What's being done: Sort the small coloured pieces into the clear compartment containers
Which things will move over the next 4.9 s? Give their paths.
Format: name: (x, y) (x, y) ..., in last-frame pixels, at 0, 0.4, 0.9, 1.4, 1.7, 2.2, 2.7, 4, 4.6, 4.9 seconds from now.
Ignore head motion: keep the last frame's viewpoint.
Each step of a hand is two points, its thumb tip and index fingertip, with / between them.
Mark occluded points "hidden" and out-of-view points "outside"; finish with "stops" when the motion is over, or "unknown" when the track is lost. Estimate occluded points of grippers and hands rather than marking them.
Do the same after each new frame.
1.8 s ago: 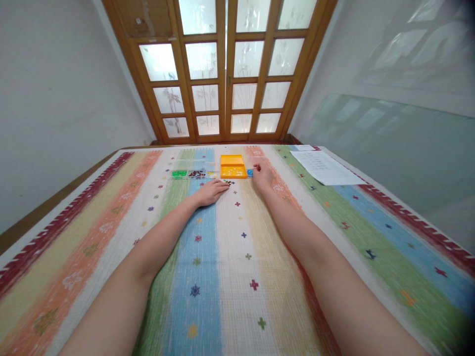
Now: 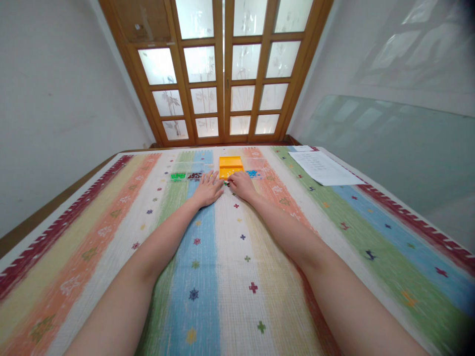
left hand: (223, 191)/(225, 182) (224, 191)/(226, 183) (222, 190)/(224, 184) (211, 187)/(213, 187) (211, 187)/(213, 186) (209, 186)/(210, 185) (202, 179)/(203, 181) (221, 191)/(223, 192) (208, 181)/(210, 181) (195, 176)/(196, 175)

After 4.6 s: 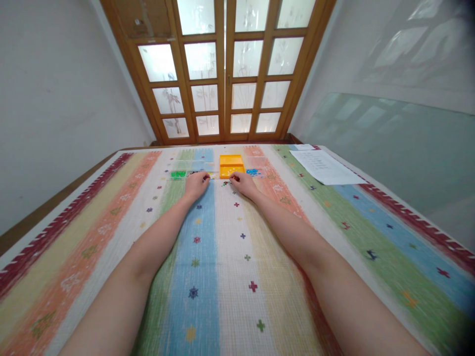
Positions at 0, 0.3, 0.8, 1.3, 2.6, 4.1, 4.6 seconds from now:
left hand: (208, 179)/(210, 179) (196, 174)/(197, 174) (200, 175)/(201, 175) (213, 184)/(215, 184) (188, 170)/(188, 170) (219, 190)/(220, 189) (203, 178)/(204, 177)
right hand: (232, 180)/(230, 181) (232, 180)/(230, 181) (231, 183)/(227, 183) (226, 188)/(222, 189) (229, 183)/(225, 184) (230, 184)/(229, 184) (226, 187)/(225, 188)

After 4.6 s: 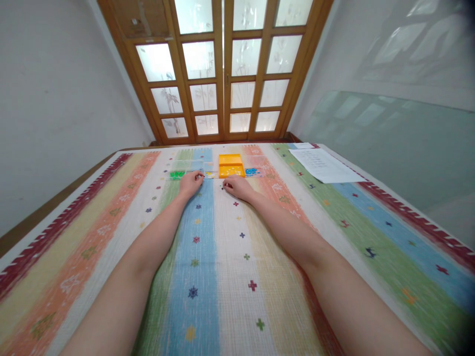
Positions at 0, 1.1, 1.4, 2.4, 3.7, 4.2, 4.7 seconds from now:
left hand: (203, 178)/(204, 177) (209, 182)/(211, 181) (218, 187)/(221, 185) (211, 183)/(212, 183) (200, 176)/(202, 175) (219, 192)/(222, 192) (200, 177)/(202, 175)

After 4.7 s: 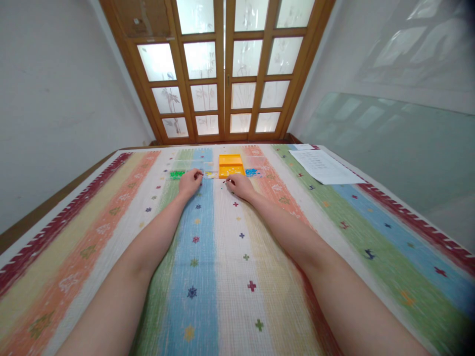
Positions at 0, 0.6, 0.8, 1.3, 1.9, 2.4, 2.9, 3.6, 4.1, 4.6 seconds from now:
left hand: (200, 176)/(202, 175) (202, 178)/(205, 177) (214, 185)/(215, 185) (217, 188)/(220, 187) (219, 189)/(221, 191) (200, 177)/(201, 179) (188, 171)/(189, 172) (177, 171)/(178, 170) (195, 175)/(197, 174) (221, 190)/(225, 190)

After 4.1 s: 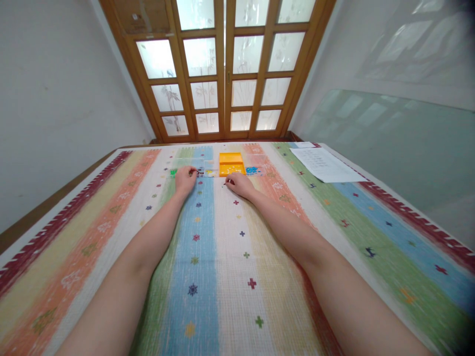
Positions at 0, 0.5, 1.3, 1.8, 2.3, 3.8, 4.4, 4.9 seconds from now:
left hand: (195, 173)/(197, 172) (221, 188)/(225, 188) (214, 180)/(218, 180) (195, 171)/(199, 169) (220, 188)/(224, 189) (179, 171)/(179, 171) (195, 167)/(198, 166) (212, 171)/(212, 162)
right hand: (228, 184)/(227, 185) (229, 182)/(227, 182) (228, 181)/(227, 182) (229, 181)/(227, 182) (229, 180)/(228, 181) (233, 175)/(231, 176) (251, 164)/(251, 165) (251, 168)/(247, 169)

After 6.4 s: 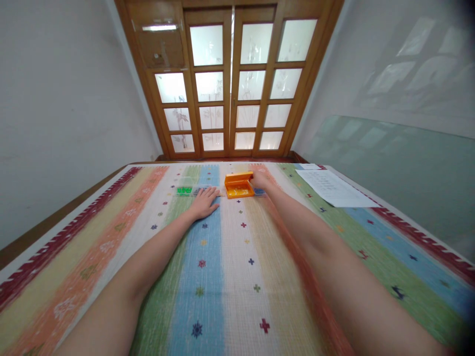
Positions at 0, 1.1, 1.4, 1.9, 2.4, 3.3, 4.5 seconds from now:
orange-yellow hinged plastic box: hidden (238, 189) (238, 189) (252, 188) (265, 186) (268, 189) (268, 189)
clear container of green pieces: (184, 189) (184, 191) (190, 190) (198, 189) (212, 188) stops
clear container of dark pieces: (200, 191) (200, 191) (206, 191) (217, 191) (231, 189) stops
clear container of yellow pieces: (217, 191) (218, 191) (222, 191) (231, 191) (245, 189) stops
clear container of blue pieces: (259, 191) (263, 189) (264, 191) (277, 191) (292, 189) stops
left hand: (218, 205)/(220, 193) (200, 200)/(197, 188) unknown

